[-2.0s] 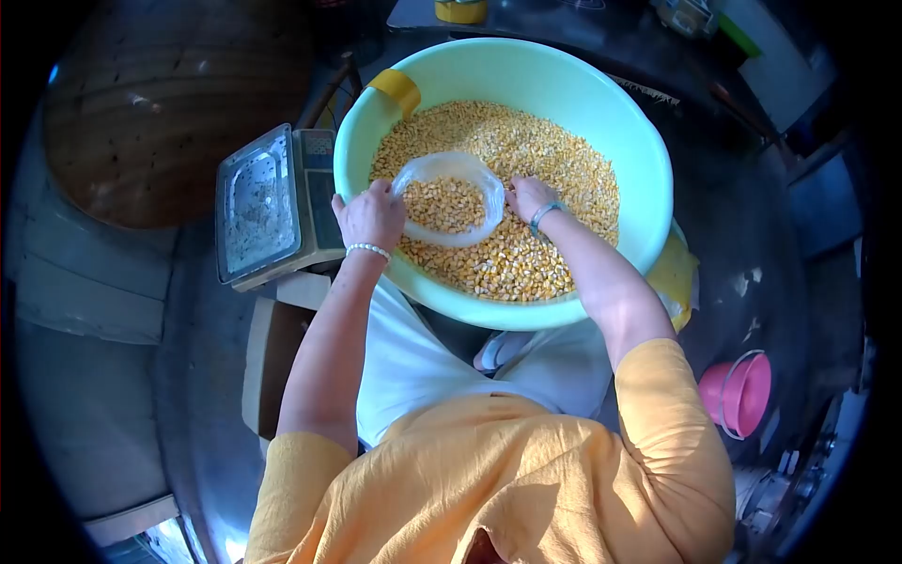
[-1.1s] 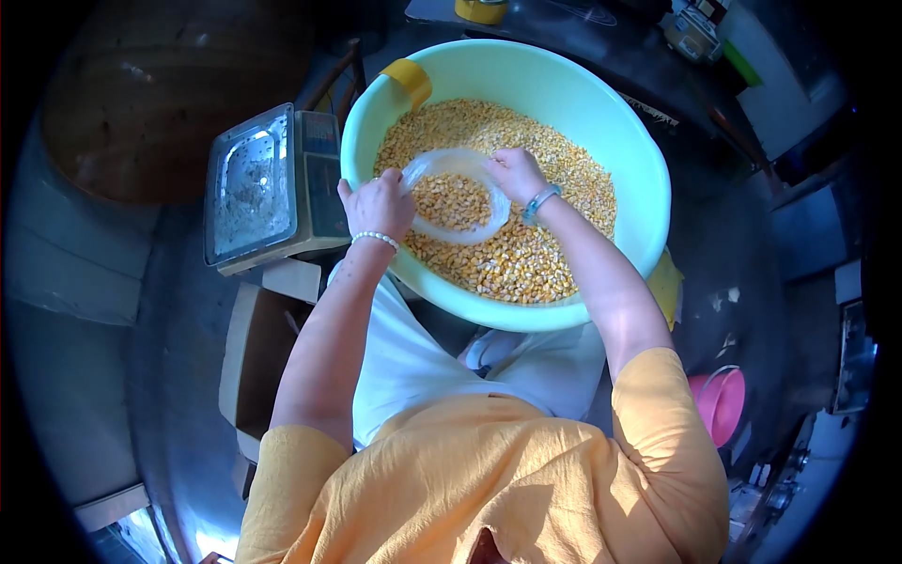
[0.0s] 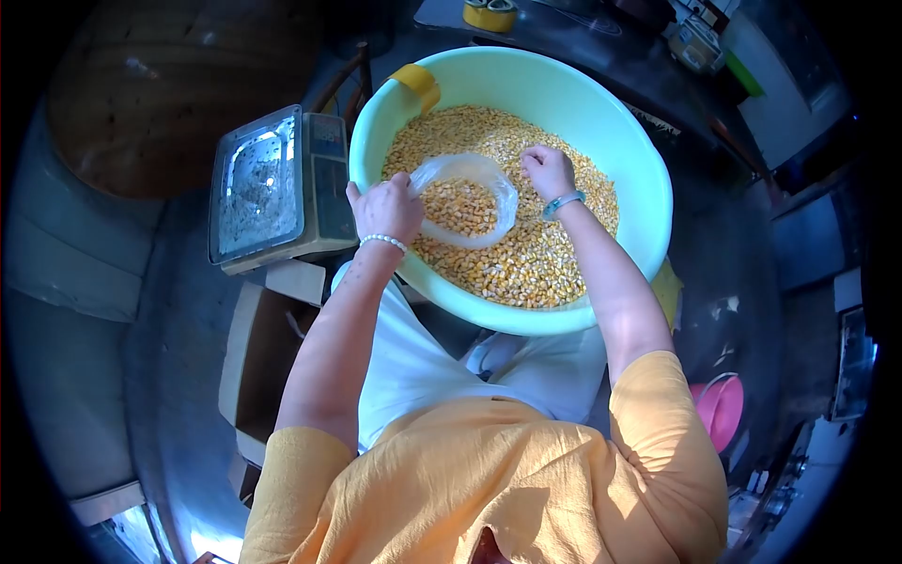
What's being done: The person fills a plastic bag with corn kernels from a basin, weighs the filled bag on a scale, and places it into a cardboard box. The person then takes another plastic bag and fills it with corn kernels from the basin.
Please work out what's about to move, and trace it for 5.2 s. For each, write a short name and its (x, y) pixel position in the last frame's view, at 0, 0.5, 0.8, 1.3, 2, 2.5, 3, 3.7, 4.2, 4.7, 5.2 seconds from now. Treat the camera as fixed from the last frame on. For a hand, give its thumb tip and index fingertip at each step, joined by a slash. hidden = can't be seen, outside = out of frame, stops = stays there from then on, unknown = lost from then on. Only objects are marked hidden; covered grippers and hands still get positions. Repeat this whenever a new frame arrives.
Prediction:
right hand: (523, 156)/(520, 157) (514, 201)/(524, 198) (513, 202)/(525, 203) (516, 187)/(526, 195) (407, 194)/(409, 191) (436, 183)/(421, 185) (497, 175)/(484, 178) (512, 207)/(523, 207) (515, 206)/(524, 210) (477, 175)/(489, 186) (440, 180)/(439, 175)

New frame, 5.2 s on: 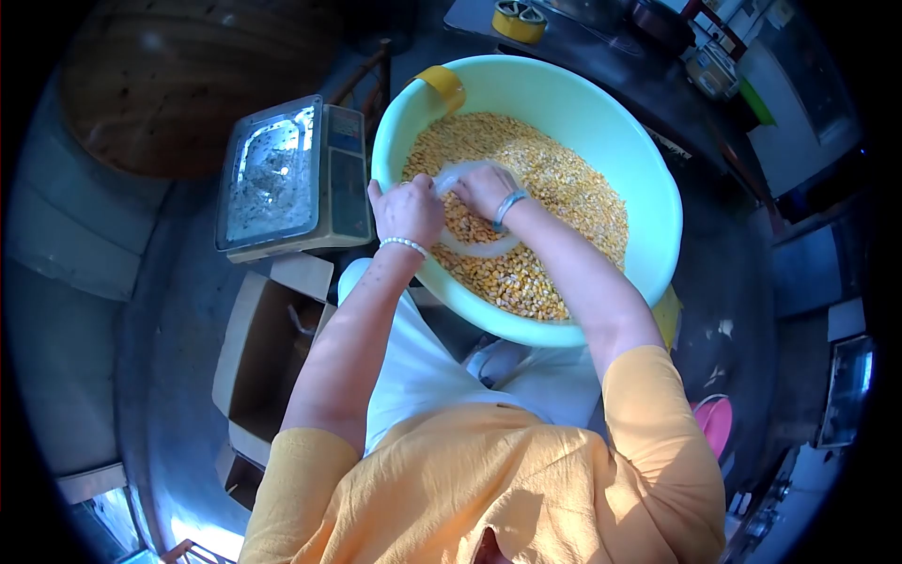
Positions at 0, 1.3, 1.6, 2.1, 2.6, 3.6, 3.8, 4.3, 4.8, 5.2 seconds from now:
right hand: (462, 186)/(460, 181) (527, 219)/(536, 223) (530, 219)/(538, 226) (538, 195)/(545, 207) (448, 193)/(457, 197) (514, 186)/(524, 179) (539, 192)/(541, 191) (529, 215)/(538, 223) (525, 169)/(529, 181) (454, 185)/(459, 185)

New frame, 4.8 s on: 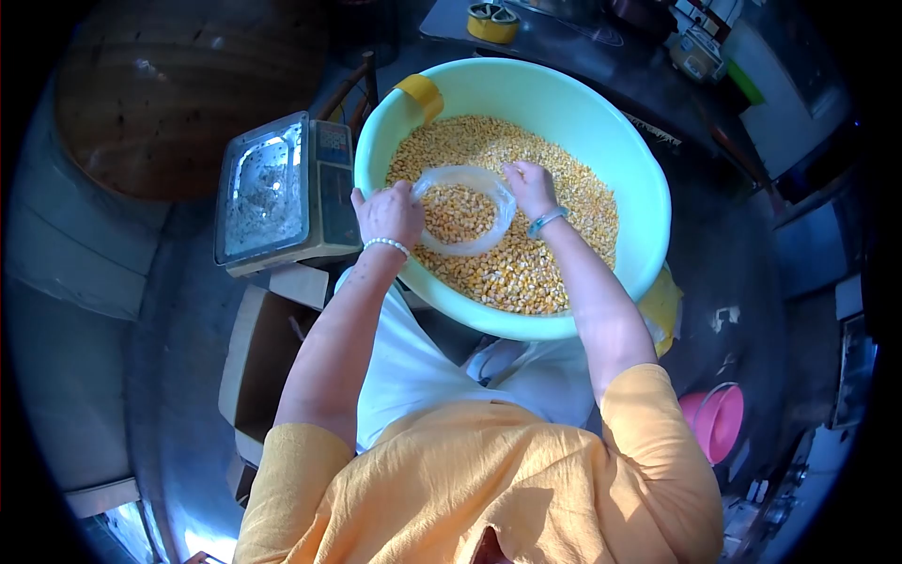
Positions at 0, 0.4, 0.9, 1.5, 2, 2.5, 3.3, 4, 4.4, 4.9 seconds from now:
clear plastic bag of corn kernels: (462, 211) (455, 214) (461, 211) (458, 201) (456, 192) (421, 152) (241, 177) (243, 194) stops
left hand: (410, 200)/(409, 194) (409, 201)/(407, 194) (411, 202)/(406, 195) (401, 198)/(406, 198) (399, 181)/(400, 182) (350, 149)/(354, 146) (201, 171)/(203, 173) (240, 184)/(242, 179) (260, 180)/(251, 174) (409, 214)/(399, 189)
right hand: (502, 166)/(508, 178) (434, 188)/(440, 188) (501, 173)/(506, 163) (485, 169)/(488, 176) (489, 158)/(489, 163) (455, 109)/(457, 120) (254, 145)/(259, 151) (287, 146)/(288, 143) (371, 186)/(365, 183) (486, 214)/(480, 212)

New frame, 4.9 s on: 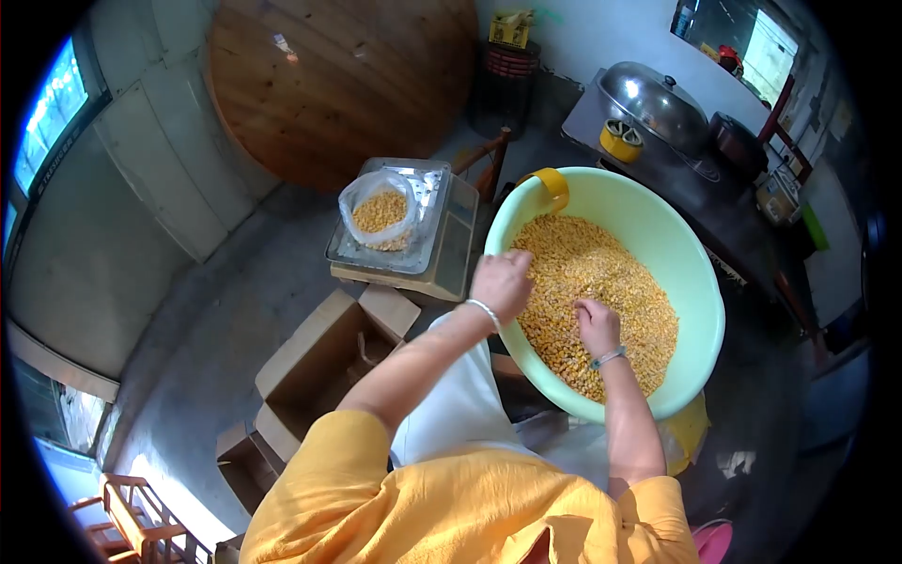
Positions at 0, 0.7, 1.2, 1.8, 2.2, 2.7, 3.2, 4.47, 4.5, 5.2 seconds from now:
left hand: (528, 286)/(526, 264) (575, 329)/(568, 313) (565, 324)/(560, 317) (566, 323)/(561, 318) (567, 324)/(560, 317) (564, 326)/(561, 319) (565, 317)/(563, 313) (569, 324)/(568, 319) (569, 325)/(569, 320) (384, 203)/(380, 197)
right hand: (582, 307)/(577, 303) (585, 315)/(589, 316) (586, 319)/(589, 315) (586, 321)/(590, 315) (585, 320)/(590, 314) (587, 294)/(590, 278) (592, 308)/(583, 302) (570, 319)/(568, 310) (571, 320)/(569, 312) (570, 308)/(572, 304)

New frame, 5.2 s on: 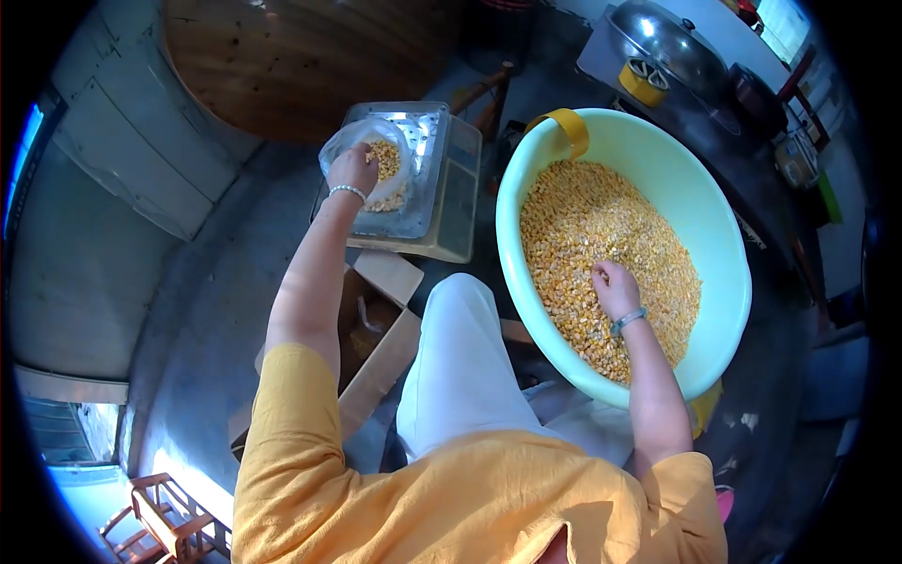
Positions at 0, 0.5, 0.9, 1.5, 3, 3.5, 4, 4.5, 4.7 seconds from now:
left hand: (373, 157)/(367, 151) (393, 161)/(376, 145) (386, 153)/(379, 151) (368, 150)/(366, 154) (595, 266)/(590, 264) (584, 231)/(580, 227) (379, 173)/(359, 166) (390, 176)/(364, 173) (381, 180)/(366, 172)
right hand: (595, 274)/(596, 269) (595, 276)/(595, 273) (594, 275)/(594, 273) (595, 275)/(594, 276) (605, 263)/(603, 247) (601, 270)/(596, 259) (595, 268)/(590, 265) stops

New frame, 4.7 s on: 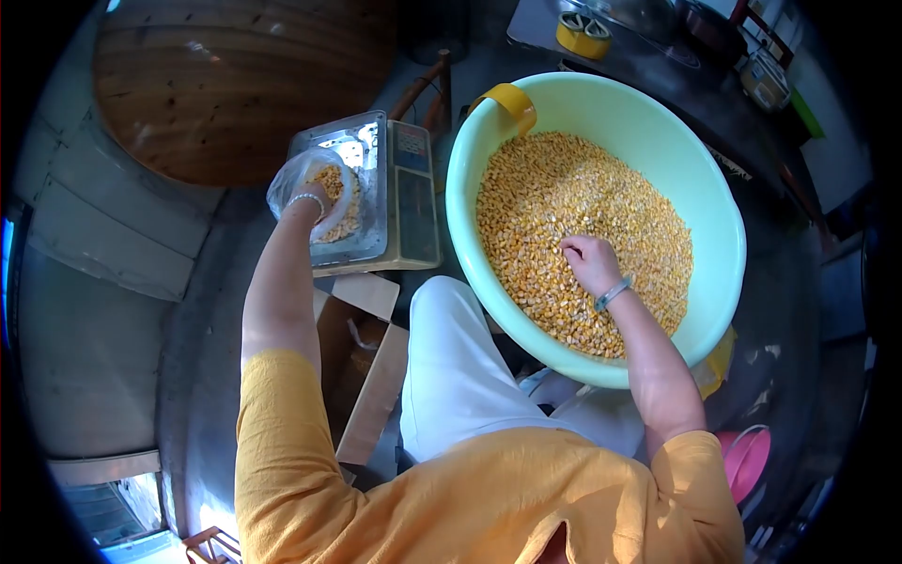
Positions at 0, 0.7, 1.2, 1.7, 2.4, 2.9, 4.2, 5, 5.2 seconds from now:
clear plastic bag of corn kernels: (320, 195) (320, 195) (320, 195) (320, 195) (320, 195) (320, 195) (325, 199) (320, 192) (318, 175)
left hand: (334, 205)/(318, 200) (334, 176)/(320, 179) (314, 180)/(309, 181) (538, 221)/(524, 224) (560, 254)/(554, 247) (555, 260)/(549, 257) (296, 180)/(290, 169) (263, 140)/(263, 142) (269, 110)/(270, 115)

